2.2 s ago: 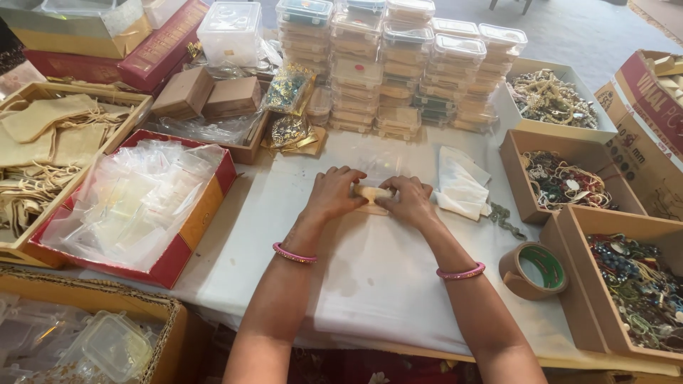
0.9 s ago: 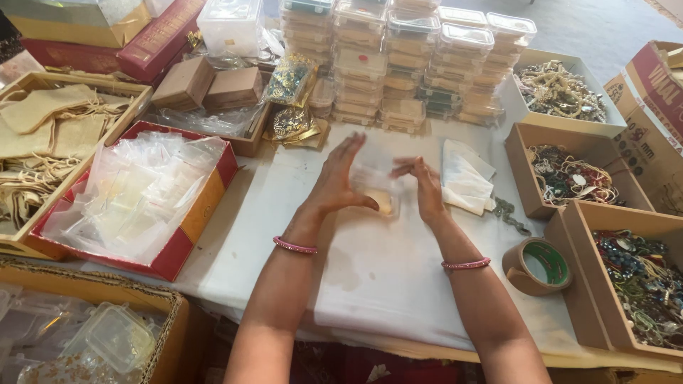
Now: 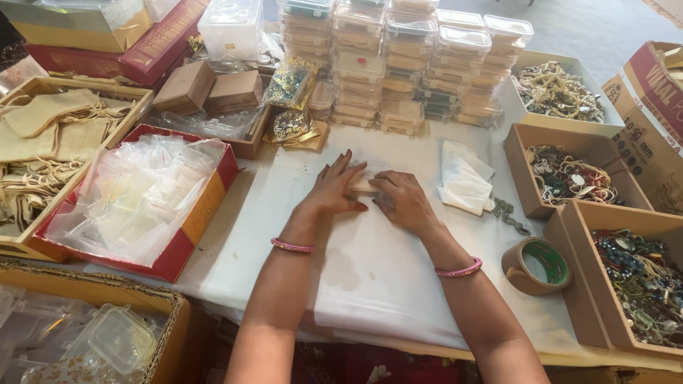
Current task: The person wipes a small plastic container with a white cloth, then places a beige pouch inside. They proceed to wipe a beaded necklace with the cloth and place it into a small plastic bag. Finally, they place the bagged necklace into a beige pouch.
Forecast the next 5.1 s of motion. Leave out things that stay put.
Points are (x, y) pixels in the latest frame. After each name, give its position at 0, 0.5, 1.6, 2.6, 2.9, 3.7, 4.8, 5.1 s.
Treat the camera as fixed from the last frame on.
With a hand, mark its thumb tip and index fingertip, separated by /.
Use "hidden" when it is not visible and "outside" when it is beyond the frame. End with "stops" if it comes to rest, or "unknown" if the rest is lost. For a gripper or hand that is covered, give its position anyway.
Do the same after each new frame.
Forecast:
white cloth: (465, 178) (468, 169) (384, 170) (373, 181) (375, 172) (385, 176) (392, 185) (393, 182)
left hand: (365, 211)/(365, 164) (358, 201)/(362, 173) (371, 205)/(356, 143) (374, 209)/(352, 141) (365, 203)/(354, 141) (373, 207)/(355, 142) (368, 200)/(367, 147) (379, 198)/(374, 152)
right hand: (376, 203)/(372, 185) (447, 174)/(455, 158) (363, 191)/(363, 175) (377, 185)/(377, 188) (362, 187)/(359, 179) (378, 178)/(386, 186) (366, 189)/(378, 194) (402, 169)/(402, 171)

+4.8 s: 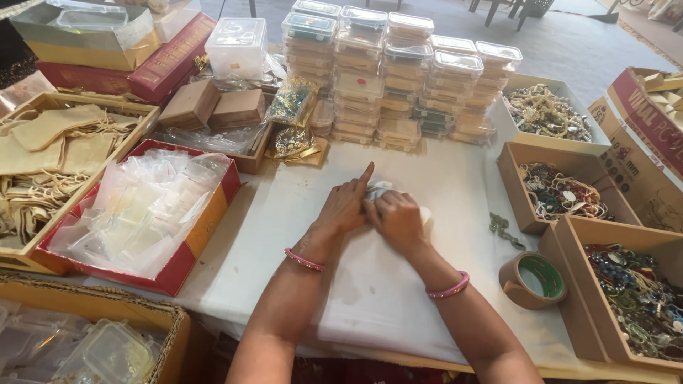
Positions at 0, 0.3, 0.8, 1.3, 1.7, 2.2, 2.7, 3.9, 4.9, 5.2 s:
small clear plastic container: (375, 199) (377, 199) hidden hidden hidden hidden (394, 205) (391, 182) (374, 174) (351, 179)
folded beige pouch: hidden hidden hidden hidden hidden hidden (390, 214) (392, 182) hidden hidden
white cloth: (393, 199) (393, 197) (354, 181) (389, 160) (394, 159) (369, 168) (409, 171) (391, 198) (390, 177) (368, 176)
left hand: (368, 215)/(368, 163) (380, 212)/(375, 167) (341, 166)/(361, 163) (363, 175)/(381, 170) (365, 180)/(380, 175) (350, 168)/(371, 162) (390, 201)/(399, 189) (387, 192)/(389, 168) (370, 179)/(360, 159) (335, 164)/(369, 165)
right hand: (368, 204)/(379, 209) (402, 184)/(402, 186) (342, 234)/(342, 190) (364, 210)/(379, 169) (366, 204)/(382, 165) (342, 222)/(354, 180) (421, 179)/(427, 164) (405, 190)/(397, 183) (378, 193)/(399, 172) (352, 219)/(360, 182)

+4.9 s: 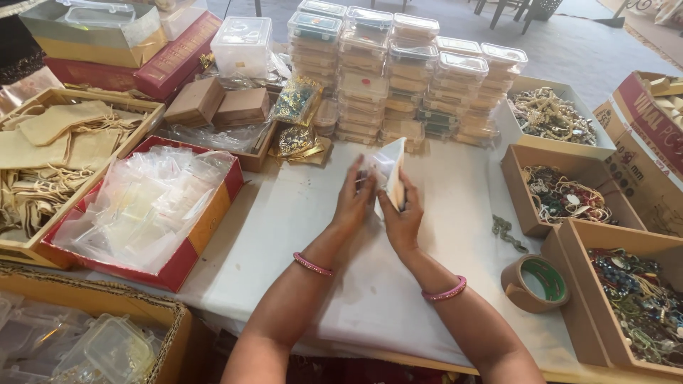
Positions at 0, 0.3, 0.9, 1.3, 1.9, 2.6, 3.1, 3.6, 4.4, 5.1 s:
small clear plastic container: (377, 173) (353, 178) (362, 183) (369, 186) hidden hidden hidden (364, 191) (368, 190) (372, 190)
white cloth: (393, 176) (371, 174) (358, 186) (382, 183) (368, 183) (355, 189) (374, 183) (387, 177) (379, 179) (388, 188)
left hand: (373, 178)/(363, 157) (337, 163)/(371, 164) (353, 167)/(367, 161) (362, 171)/(374, 174) (352, 167)/(371, 172) (339, 166)/(359, 161) (341, 164)/(369, 168) (354, 171)/(374, 182) (358, 176)/(376, 177) (367, 177)/(375, 177)
right hand: (381, 192)/(401, 171) (354, 217)/(363, 180) (358, 218)/(351, 196) (379, 192)/(381, 174) (363, 203)/(366, 178) (351, 223)/(348, 202) (378, 191)/(378, 191) (385, 190)/(383, 178) (371, 205)/(371, 183) (388, 191)/(389, 178)

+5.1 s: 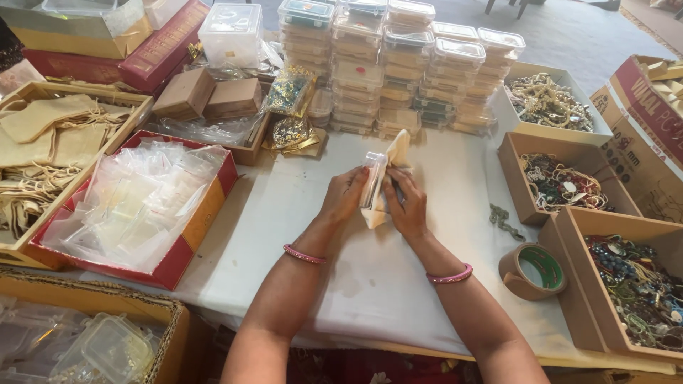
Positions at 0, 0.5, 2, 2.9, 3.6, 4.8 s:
small clear plastic container: (371, 181) (350, 159) (363, 178) (357, 177) hidden (385, 188)
white cloth: (387, 179) (358, 194) (378, 185) (376, 175) (348, 188) (386, 179)
left hand: (366, 169)/(374, 168) (333, 160)/(355, 164) (355, 166)/(371, 173) (355, 167)/(369, 170) (347, 170)/(353, 160) (386, 194)/(384, 185)
right hand: (388, 182)/(389, 169) (351, 223)/(353, 202) (381, 183)/(381, 172) (373, 187)/(372, 169) (343, 221)/(342, 195) (399, 171)/(390, 168)

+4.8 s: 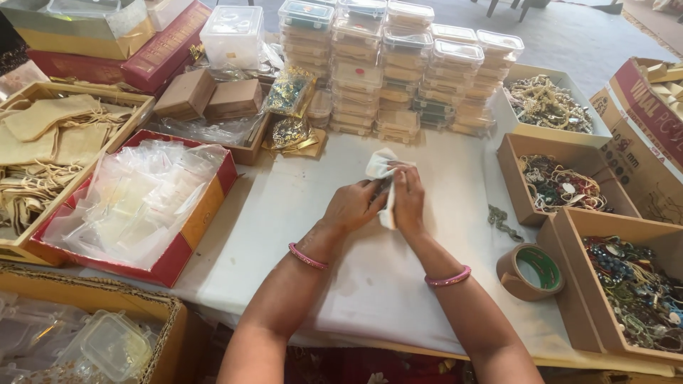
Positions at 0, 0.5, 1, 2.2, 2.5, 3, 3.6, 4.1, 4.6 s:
small clear plastic container: (384, 189) (388, 189) (385, 190) (345, 169) (345, 166) (344, 162) (343, 162) (378, 201) (368, 187)
folded beige pouch: hidden hidden hidden hidden hidden hidden hidden (376, 207) (367, 193)
white cloth: (385, 179) (390, 190) (385, 185) (362, 185) (382, 182) (356, 191) (359, 187) (398, 188) (415, 180)
left hand: (385, 195)/(383, 185) (388, 198)/(385, 174) (388, 195)/(384, 177) (331, 156)/(359, 155) (365, 168)/(380, 160) (319, 155)/(356, 155) (325, 154)/(360, 154) (373, 172)/(392, 181) (349, 161)/(375, 163)
right hand: (398, 172)/(389, 169) (407, 170)/(390, 167) (400, 174)/(389, 165) (340, 217)/(354, 172) (367, 194)/(375, 161) (351, 219)/(346, 201) (347, 220)/(346, 188) (416, 169)/(403, 177) (437, 167)/(429, 176)

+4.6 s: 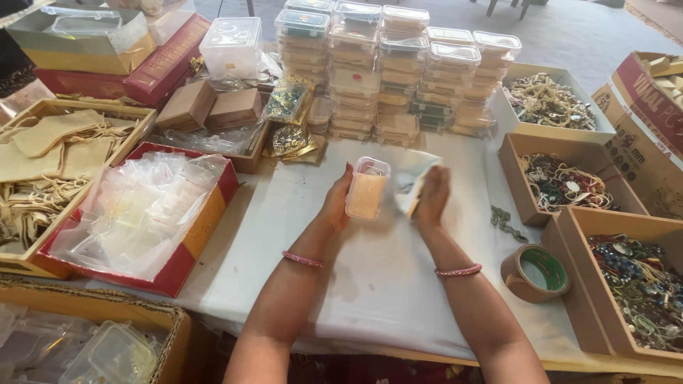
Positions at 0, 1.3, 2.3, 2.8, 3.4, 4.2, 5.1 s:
small clear plastic container: (367, 190) (363, 183) (356, 173) (395, 119) stops
folded beige pouch: (366, 195) hidden (355, 175) (372, 150) (393, 119) stops
white cloth: (414, 181) (375, 197) (394, 203) (394, 203) (394, 203) (394, 203) (429, 197)
green beaded necklace: (505, 223) (505, 223) (505, 223) (505, 223) (461, 204) (411, 182) (386, 206)
left hand: (347, 164)/(373, 165) (354, 166)/(367, 154) (336, 157)/(345, 161) (361, 181)/(358, 180) (348, 189)/(346, 189) (385, 194)/(383, 172) (373, 205)/(377, 189)
right hand: (436, 168)/(428, 177) (373, 192)/(376, 169) (369, 189)/(363, 170) (397, 129)/(402, 112) (422, 123)/(416, 105) (428, 182)/(429, 170) (420, 187)/(435, 172)

